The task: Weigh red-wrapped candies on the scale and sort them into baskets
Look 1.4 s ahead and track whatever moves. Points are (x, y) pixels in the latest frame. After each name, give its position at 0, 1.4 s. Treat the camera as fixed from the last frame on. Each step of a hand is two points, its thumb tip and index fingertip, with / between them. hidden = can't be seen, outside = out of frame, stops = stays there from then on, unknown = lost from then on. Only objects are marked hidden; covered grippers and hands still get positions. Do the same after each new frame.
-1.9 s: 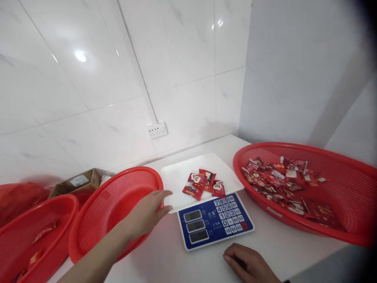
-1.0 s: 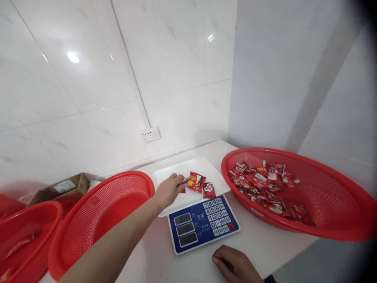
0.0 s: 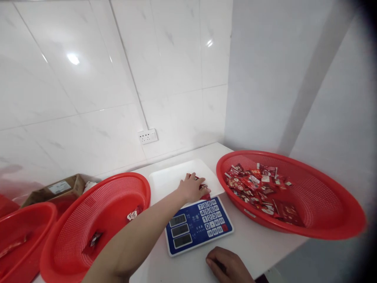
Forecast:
left hand: (210, 189)/(204, 180) (152, 178)/(155, 177)

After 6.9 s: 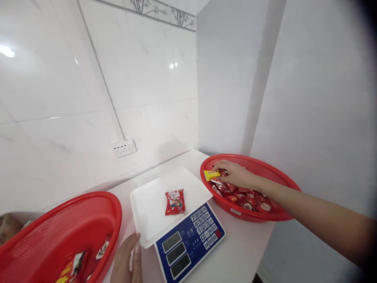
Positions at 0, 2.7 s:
small yellow candy: (211, 175) (187, 195)
right hand: (219, 178)/(211, 173) (203, 175)/(200, 171)

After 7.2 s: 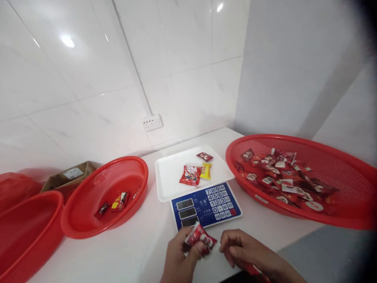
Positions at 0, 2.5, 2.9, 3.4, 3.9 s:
red and white candy packet: (200, 238) (186, 155) stops
red packet with pale lettering: (252, 270) hidden (235, 250) (221, 247) (222, 252)
left hand: (201, 237)/(201, 237) (262, 273)/(260, 268) (230, 252)/(230, 254) (221, 252)/(217, 252) (232, 268)/(219, 259)

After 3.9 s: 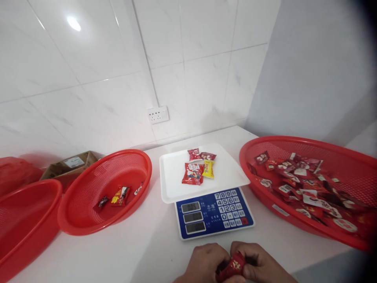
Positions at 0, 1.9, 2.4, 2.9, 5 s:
large red packet with pale green back: (193, 173) (193, 173) (193, 173) (193, 173) (194, 181)
red packet with pale lettering: (232, 267) hidden hidden (249, 281) (238, 267)
small red candy with white label: hidden hidden (229, 159) (197, 161) (197, 161)
right hand: (240, 268)/(239, 273) (277, 190)/(273, 187) (232, 155)/(223, 150) (234, 211)/(243, 222) (203, 180)/(194, 178)

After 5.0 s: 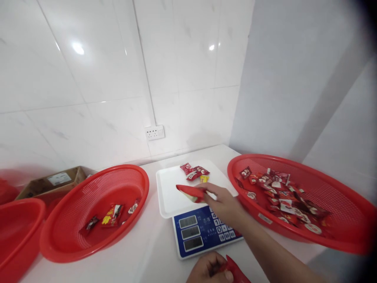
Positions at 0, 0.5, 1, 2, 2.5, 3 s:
large red packet with pale green back: (192, 193) outside (240, 282) (232, 272) outside (233, 278)
red packet with pale lettering: (236, 271) (221, 275) (236, 253) (193, 187) stops
left hand: (230, 274)/(225, 270) (212, 248)/(237, 259) outside/(238, 251) (231, 275)/(233, 256) outside/(240, 266) (237, 274)/(242, 272)
right hand: (200, 191)/(192, 189) (236, 274)/(225, 272) (239, 249)/(230, 238) (208, 197)/(203, 186) (246, 247)/(231, 255) (238, 277)/(212, 253)

